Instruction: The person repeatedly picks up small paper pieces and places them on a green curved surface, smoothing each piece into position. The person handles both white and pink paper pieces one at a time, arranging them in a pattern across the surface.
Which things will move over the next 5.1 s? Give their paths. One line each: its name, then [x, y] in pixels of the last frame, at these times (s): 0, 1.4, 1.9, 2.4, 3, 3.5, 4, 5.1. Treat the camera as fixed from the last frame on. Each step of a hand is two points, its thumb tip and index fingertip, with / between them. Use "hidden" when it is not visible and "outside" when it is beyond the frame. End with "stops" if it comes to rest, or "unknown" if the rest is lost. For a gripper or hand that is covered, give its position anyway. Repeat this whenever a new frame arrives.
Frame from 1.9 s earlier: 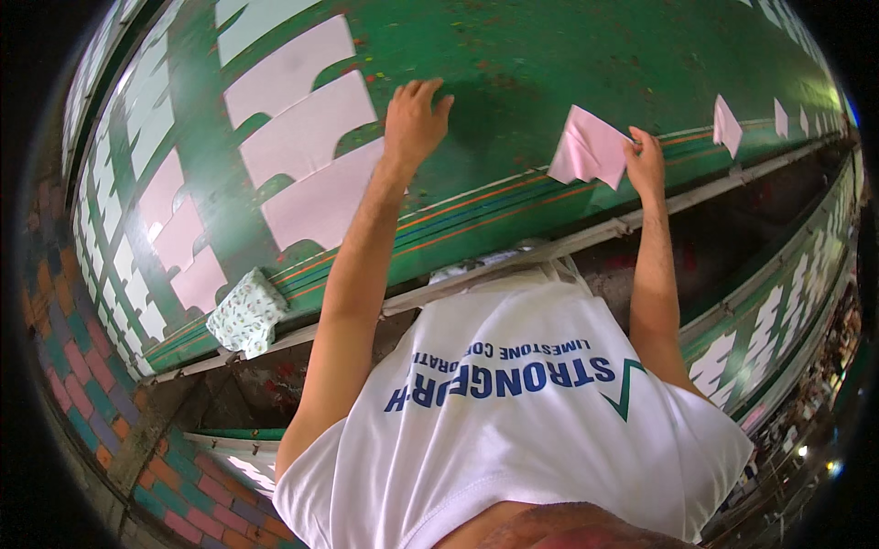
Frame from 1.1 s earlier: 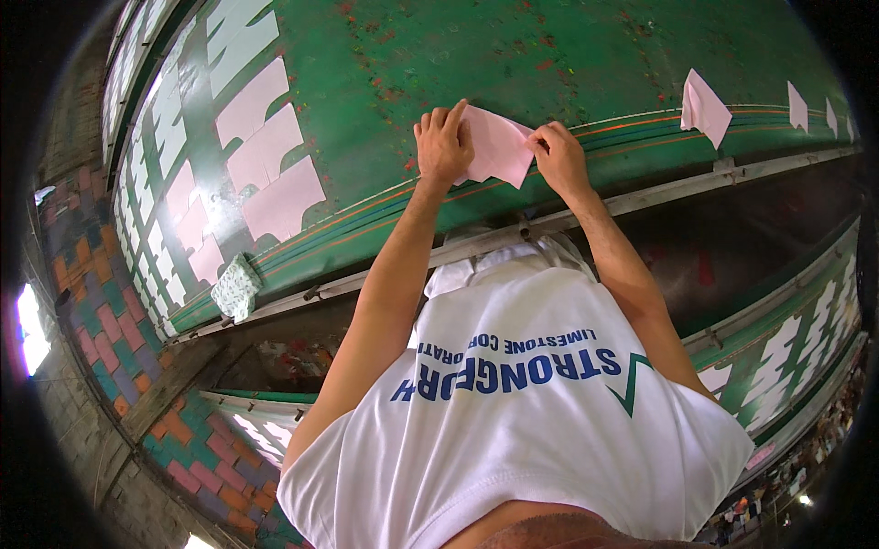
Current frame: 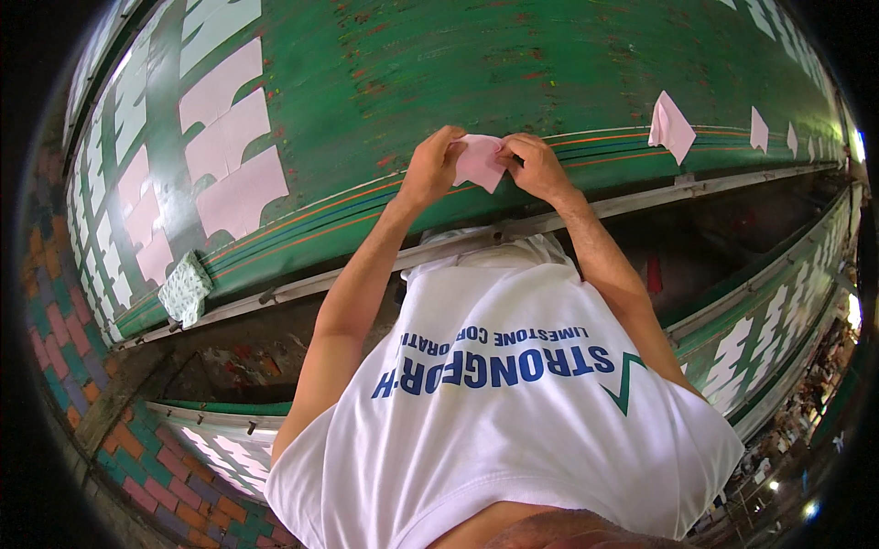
pink cut-out piece: [478, 161] [629, 172] [590, 152] [470, 136] [461, 111] stops
left hand: [463, 145]/[464, 135] [602, 153]/[610, 139] [500, 194]/[493, 190] [387, 127]/[373, 139] [389, 106]/[376, 94] [527, 113]/[494, 73] [571, 128]/[567, 119] [583, 147]/[590, 142]
right hand: [503, 159]/[505, 154] [616, 144]/[609, 121] [637, 105]/[641, 103] [534, 111]/[523, 96] [535, 103]/[526, 65] [545, 95]/[537, 72] [605, 121]/[604, 116] [606, 135]/[608, 132]

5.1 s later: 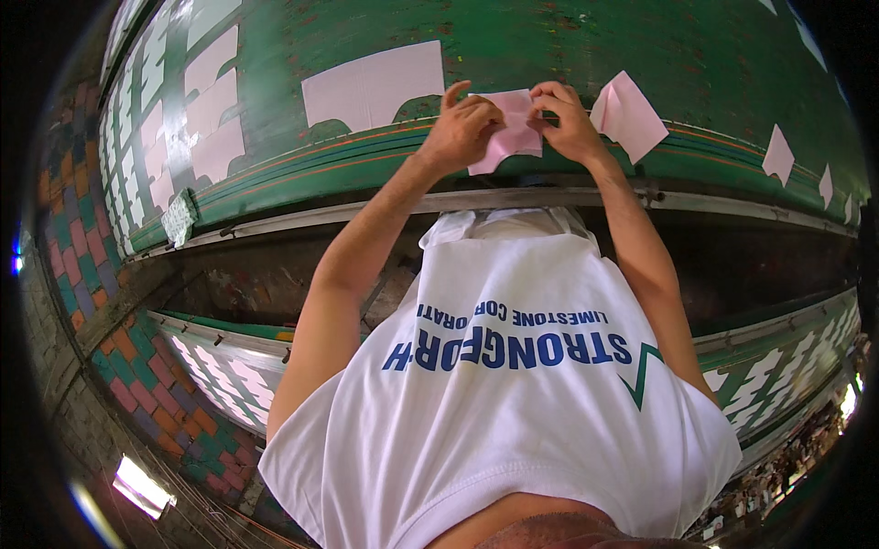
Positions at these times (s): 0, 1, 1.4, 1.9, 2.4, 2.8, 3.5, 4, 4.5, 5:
pink cut-out piece: [505, 129] [367, 39] [364, 32] stops
pink cut-out piece: hidden [491, 132] [491, 132] [491, 132] [488, 129] [482, 122] [411, 114] [352, 8] outside outside
left hand: [495, 127]/[499, 122] [319, 47]/[316, 37] [324, 40]/[311, 26] [465, 21]/outside [464, 27]/outside [536, 144]/[517, 102] [380, 89]/[381, 84] [293, 27]/[289, 17] outside outside
right hand: [532, 117]/[535, 114] [453, 24]/outside [443, 23]/outside [462, 27]/outside [544, 115]/[546, 108] [527, 110]/[528, 107] [457, 122]/[446, 129] outside outside outside

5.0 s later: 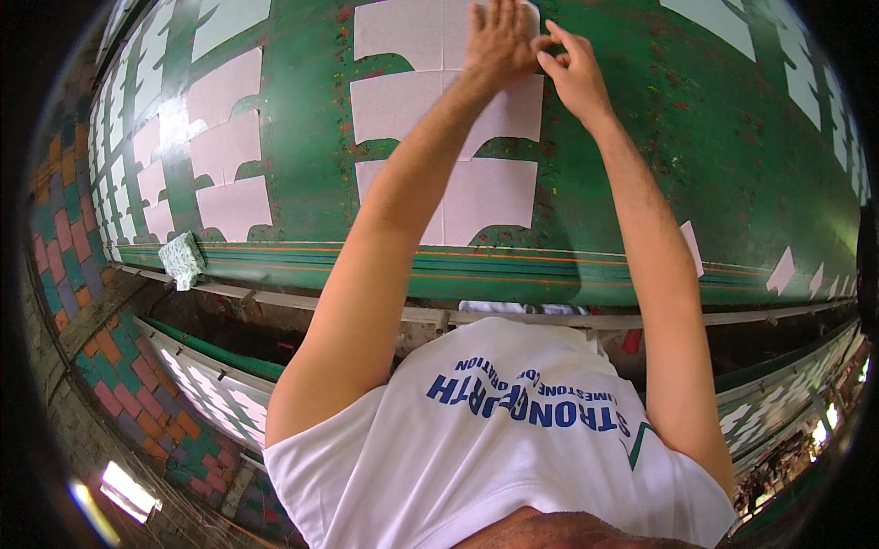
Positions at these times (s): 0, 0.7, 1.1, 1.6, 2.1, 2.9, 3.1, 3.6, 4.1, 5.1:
pink cut-out piece: [691, 248] [666, 250] [685, 267] [710, 288] [749, 275] [752, 280] [754, 285] [756, 314] [722, 343] [719, 340]
left hand: [536, 38]/[513, 0] [602, 268]/[609, 244] [653, 244]/[643, 221] [694, 268]/[686, 260] [734, 286]/[726, 268] [720, 288]/[716, 270] [713, 297]/[710, 282] [722, 275]/[725, 271] [722, 303]/[729, 293] [706, 285]/[711, 284]
right hand: [542, 56]/[547, 26] [675, 259]/[683, 252] [675, 257]/[684, 238] [678, 256]/[680, 237] [751, 254]/[747, 249] [753, 252]/[756, 251] [735, 267]/[738, 265] [735, 322]/[737, 317] [726, 286]/[722, 274] [726, 286]/[732, 272]

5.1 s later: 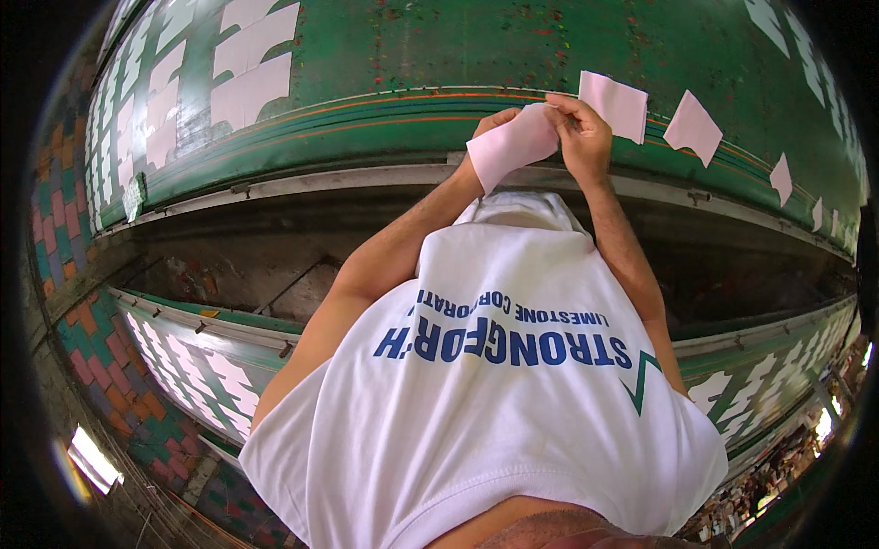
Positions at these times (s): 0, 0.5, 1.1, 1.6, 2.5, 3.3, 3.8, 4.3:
pink cut-out piece: [512, 144] [492, 107] [465, 48] stops
pink cut-out piece: [614, 106] [614, 106] [614, 106] [614, 106] [617, 112] [695, 108] [501, 23] outside
left hand: [520, 118]/[534, 121] [419, 95]/[414, 100] [393, 46]/[394, 42] [412, 49]/[400, 30] [582, 86]/[581, 79] [649, 130]/[653, 112] [435, 31]/[434, 23] outside
right hand: [549, 109]/[556, 93] [576, 92]/[573, 92] [547, 65]/[548, 37] [541, 65]/[543, 34] [626, 100]/[624, 96] [700, 85]/[696, 76] [580, 26]/[571, 19] [537, 13]/outside

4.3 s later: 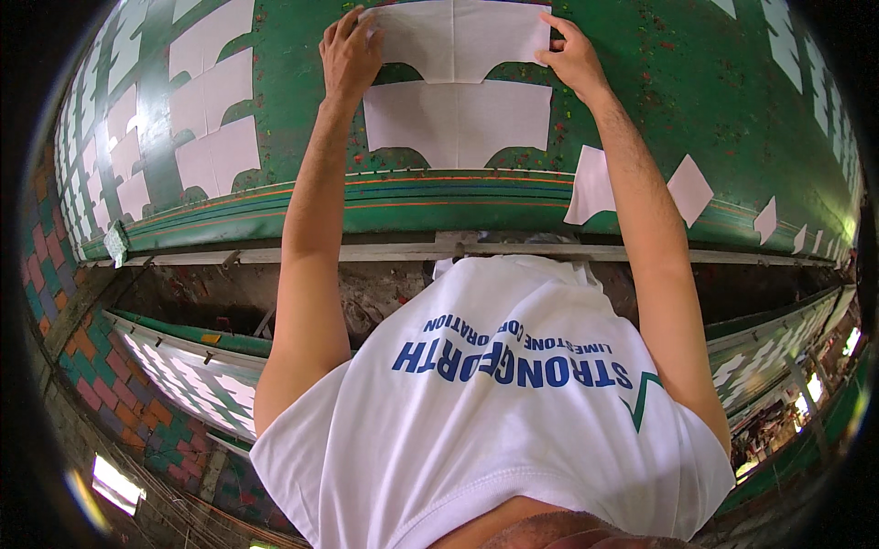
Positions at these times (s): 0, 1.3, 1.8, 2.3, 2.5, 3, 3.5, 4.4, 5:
pink cut-out piece: [592, 187] [615, 193] [633, 203] [590, 158] [563, 127] [532, 53] [541, 41] outside outside
left hand: [382, 32]/[371, 11] [581, 106]/[572, 68] [611, 165]/[617, 159] [572, 143]/[579, 99] [548, 115]/[524, 58] [447, 107]/[468, 76] [487, 72]/[499, 70] outside [589, 20]/outside
right hand: [537, 52]/[540, 15] [615, 163]/[619, 161] [630, 162]/[634, 159] [599, 111]/[603, 108] [578, 91]/[584, 88] [606, 34]/[610, 33] [599, 33]/[600, 42] outside [637, 39]/[645, 29]

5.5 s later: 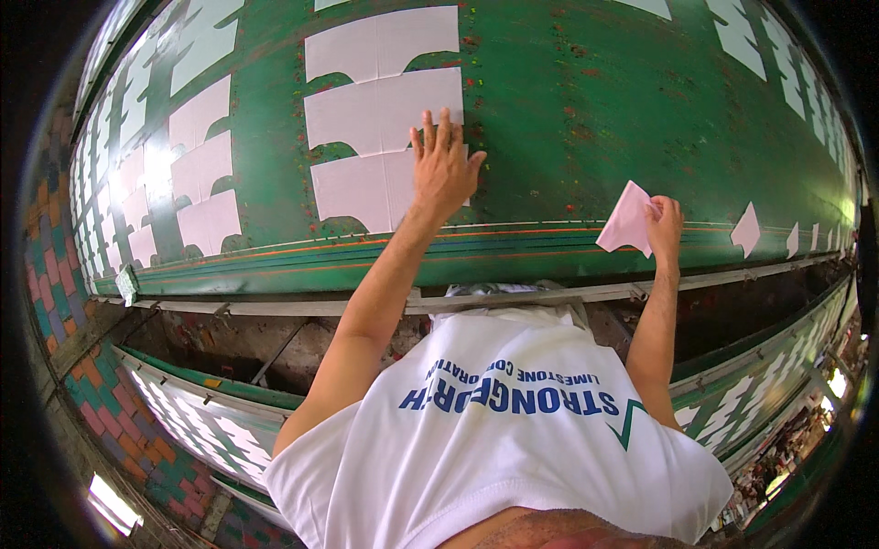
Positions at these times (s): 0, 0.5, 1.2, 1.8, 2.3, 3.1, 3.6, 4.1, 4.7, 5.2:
pink cut-out piece: [628, 221] [633, 228] [718, 233] [703, 228] [713, 234] [706, 231] [719, 237] [724, 282] [679, 249] [639, 186]
left hand: [480, 152]/[455, 122] [589, 193]/[596, 168] [690, 211]/[694, 192] [837, 364]/[845, 358] [701, 207]/[701, 202] [684, 195]/[689, 194] [697, 202]/[701, 200] [700, 276]/[704, 258] [616, 240]/[610, 232] [566, 156]/[550, 152]
right hand: [648, 206]/[654, 200] [638, 218]/[641, 211] [713, 214]/[713, 209] [701, 208]/[703, 208] [701, 206]/[702, 205] [704, 206]/[704, 204] [711, 222]/[713, 218] [718, 241]/[719, 239] [704, 206]/[701, 199] [663, 182]/[665, 153]

